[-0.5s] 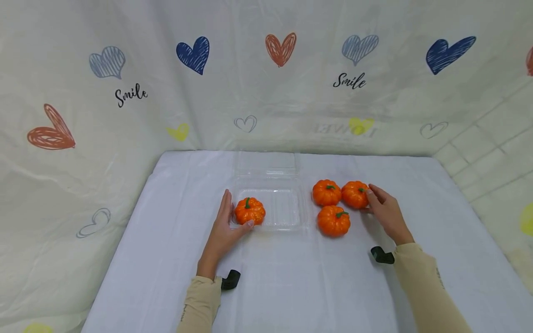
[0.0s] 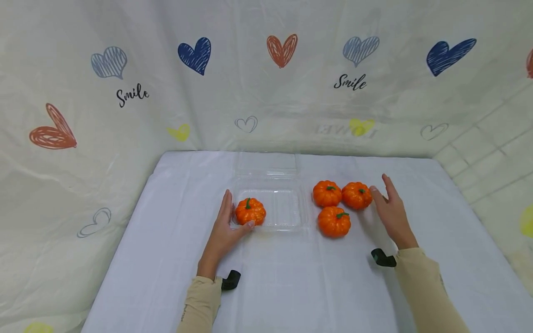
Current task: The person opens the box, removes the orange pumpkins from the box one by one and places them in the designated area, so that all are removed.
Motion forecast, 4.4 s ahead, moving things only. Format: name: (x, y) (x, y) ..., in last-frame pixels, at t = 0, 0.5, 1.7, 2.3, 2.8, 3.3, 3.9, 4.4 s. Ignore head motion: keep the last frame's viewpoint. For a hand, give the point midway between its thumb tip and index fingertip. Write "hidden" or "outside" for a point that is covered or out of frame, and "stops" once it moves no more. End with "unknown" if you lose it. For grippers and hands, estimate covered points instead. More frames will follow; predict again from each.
right hand: (386, 179) (381, 171) (313, 174) (285, 186) (266, 197) (260, 205) stops

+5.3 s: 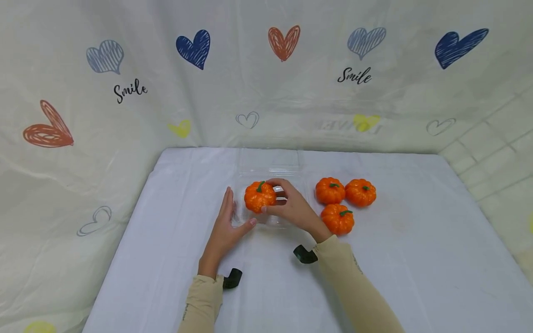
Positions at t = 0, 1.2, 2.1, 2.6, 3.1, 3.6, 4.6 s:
small orange pumpkin: (260, 197) (299, 192) (331, 194) (347, 198) (364, 201) (380, 207) (376, 219)
right hand: (270, 196) (311, 193) (346, 194) (361, 197) (380, 201) (397, 205) (392, 218)

